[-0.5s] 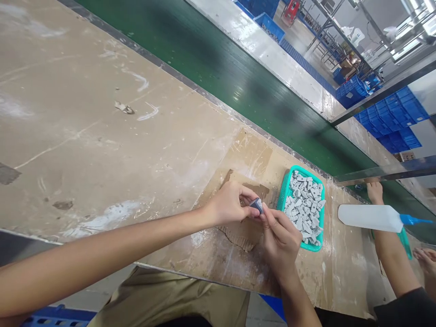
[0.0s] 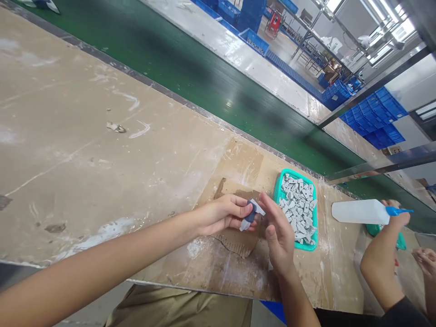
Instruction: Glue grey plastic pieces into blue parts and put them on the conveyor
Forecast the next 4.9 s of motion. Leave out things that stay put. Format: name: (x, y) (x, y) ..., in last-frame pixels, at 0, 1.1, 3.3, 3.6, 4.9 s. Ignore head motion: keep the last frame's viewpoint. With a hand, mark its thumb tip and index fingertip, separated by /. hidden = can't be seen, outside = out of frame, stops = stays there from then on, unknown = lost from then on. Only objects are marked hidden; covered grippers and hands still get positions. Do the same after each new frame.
blue plastic part: (250, 214) (267, 204) (87, 26) stops
small grey plastic piece: (258, 208) (271, 205) (92, 33) stops
left hand: (258, 209)/(258, 216) (260, 208)/(256, 195) (231, 146)/(234, 139) (221, 149)/(225, 142) (219, 133)/(218, 130)
right hand: (268, 227)/(263, 201) (298, 194)/(296, 184) unknown

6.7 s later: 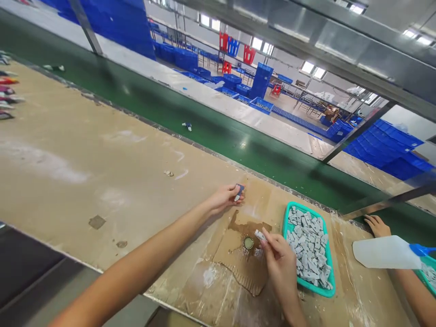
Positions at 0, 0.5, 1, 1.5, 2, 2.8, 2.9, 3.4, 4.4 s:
blue plastic part: (239, 191) (238, 192) (238, 193) (248, 203) (260, 235) (260, 234) (260, 235) (257, 242) (244, 167)
small grey plastic piece: (260, 235) (257, 240) (254, 242) (261, 242) (269, 243) (262, 237) (265, 238) (260, 240) (245, 167)
left hand: (242, 186)/(246, 187) (240, 187)/(243, 190) (242, 188)/(244, 192) (251, 210)/(252, 207) (261, 246)/(267, 243) (264, 241)/(265, 245) (266, 234)/(266, 241) (263, 241)/(263, 241) (255, 170)/(248, 167)
right hand: (261, 240)/(258, 229) (257, 244)/(255, 234) (255, 247)/(252, 239) (262, 249)/(260, 237) (272, 249)/(270, 237) (269, 247)/(265, 231) (269, 243)/(265, 228) (270, 253)/(264, 230) (297, 224)/(290, 222)

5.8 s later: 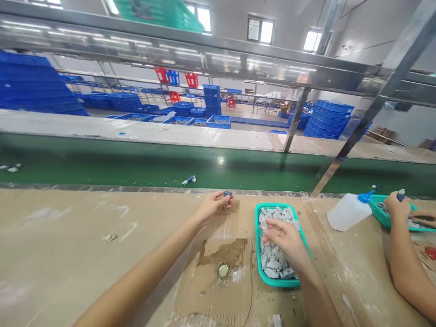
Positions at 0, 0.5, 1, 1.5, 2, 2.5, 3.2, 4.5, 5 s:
blue plastic part: (228, 194) (204, 225) (210, 224) (213, 225) (226, 255) (233, 265) (235, 265) (193, 221) (205, 205)
small grey plastic piece: (264, 226) (251, 262) (257, 261) (257, 262) (272, 256) (264, 263) (255, 262) (199, 219) (208, 205)
left hand: (233, 196)/(231, 196) (208, 228)/(209, 226) (210, 229)/(210, 228) (210, 231)/(211, 231) (220, 268)/(224, 256) (226, 274)/(232, 269) (229, 271)/(231, 272) (201, 220)/(197, 216) (221, 207)/(215, 204)
right hand: (258, 234)/(256, 225) (226, 277)/(226, 264) (230, 276)/(221, 268) (228, 278)/(216, 270) (239, 268)/(232, 255) (237, 272)/(224, 261) (236, 271)/(221, 257) (265, 223)/(263, 213) (268, 225)/(265, 222)

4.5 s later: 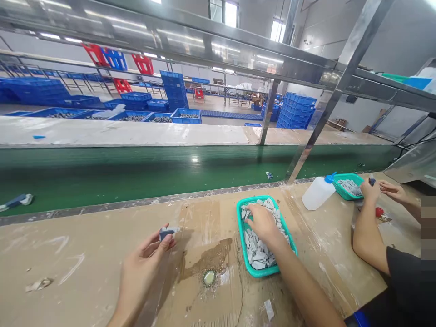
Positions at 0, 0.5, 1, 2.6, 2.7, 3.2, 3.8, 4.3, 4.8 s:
blue plastic part: (166, 234) (178, 213) hidden (131, 184) stops
small grey plastic piece: (174, 230) (184, 212) hidden (138, 183) stops
blue plastic part: (268, 175) (268, 175) (268, 175) (210, 233) (199, 240) (136, 253) (133, 263) (135, 264) (139, 262)
small grey plastic piece: hidden hidden hidden (255, 212) (256, 215) (212, 266) (209, 275) (206, 279) (207, 279)
left hand: (175, 234)/(170, 229) (198, 214)/(190, 212) unknown
right hand: (248, 220)/(245, 210) (251, 221)/(248, 219) (249, 221)/(248, 218) (248, 222)/(250, 205) (248, 229)/(252, 210) (208, 279)/(209, 261) (216, 276)/(213, 271) (216, 283)/(209, 276) (216, 283)/(208, 278)

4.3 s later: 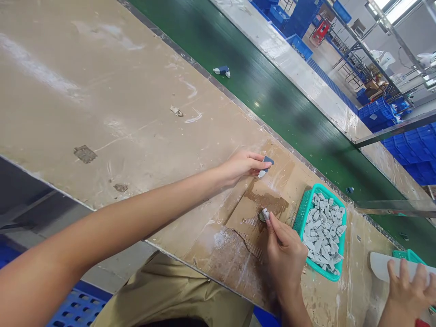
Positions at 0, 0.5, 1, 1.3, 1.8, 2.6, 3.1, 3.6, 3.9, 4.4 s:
blue plastic part: (267, 163) (270, 165) (293, 191) (305, 216) (307, 216) (335, 215) (387, 235) hidden outside (282, 124)
small grey plastic piece: (265, 213) (268, 211) (348, 213) hidden hidden hidden (432, 233) hidden (399, 248) (280, 126)
left hand: (274, 166)/(272, 167) (270, 164)/(270, 166) (280, 203)/(281, 197) (282, 228)/(288, 221) (283, 228)/(290, 225) (281, 219)/(288, 222) (289, 235)/(285, 228) (302, 227)/(299, 219) (299, 215)/(294, 204) (275, 124)/(269, 119)
right hand: (273, 225)/(268, 214) (272, 225)/(265, 214) (295, 227)/(295, 217) (300, 232)/(303, 222) (294, 233)/(298, 222) (294, 235)/(298, 219) (299, 245)/(297, 212) (342, 251)/(348, 220) (307, 225)/(305, 210) (307, 209)/(305, 199)

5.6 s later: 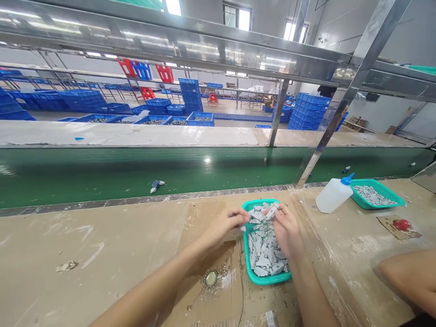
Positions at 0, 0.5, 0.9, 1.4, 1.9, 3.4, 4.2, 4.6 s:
blue plastic part: (240, 223) (241, 237) (241, 237) (240, 241) hidden (159, 243) (155, 250) (152, 255)
small grey plastic piece: (272, 212) (275, 232) (281, 234) (298, 222) (289, 217) (211, 268) (206, 281) (206, 280)
small grey plastic piece: (258, 215) (263, 229) (264, 235) (264, 235) hidden hidden hidden hidden
left hand: (247, 220)/(247, 221) (265, 231)/(254, 254) (267, 239)/(262, 252) (268, 243)/(263, 255) (262, 222)/(259, 212) (178, 241)/(177, 231) (180, 241)/(183, 238) (179, 246)/(188, 242)
right hand: (276, 210)/(273, 209) (280, 233)/(277, 230) (286, 235)/(282, 230) (303, 223)/(298, 218) (293, 213)/(287, 208) (207, 278)/(213, 269) (216, 287)/(205, 280) (217, 286)/(205, 281)

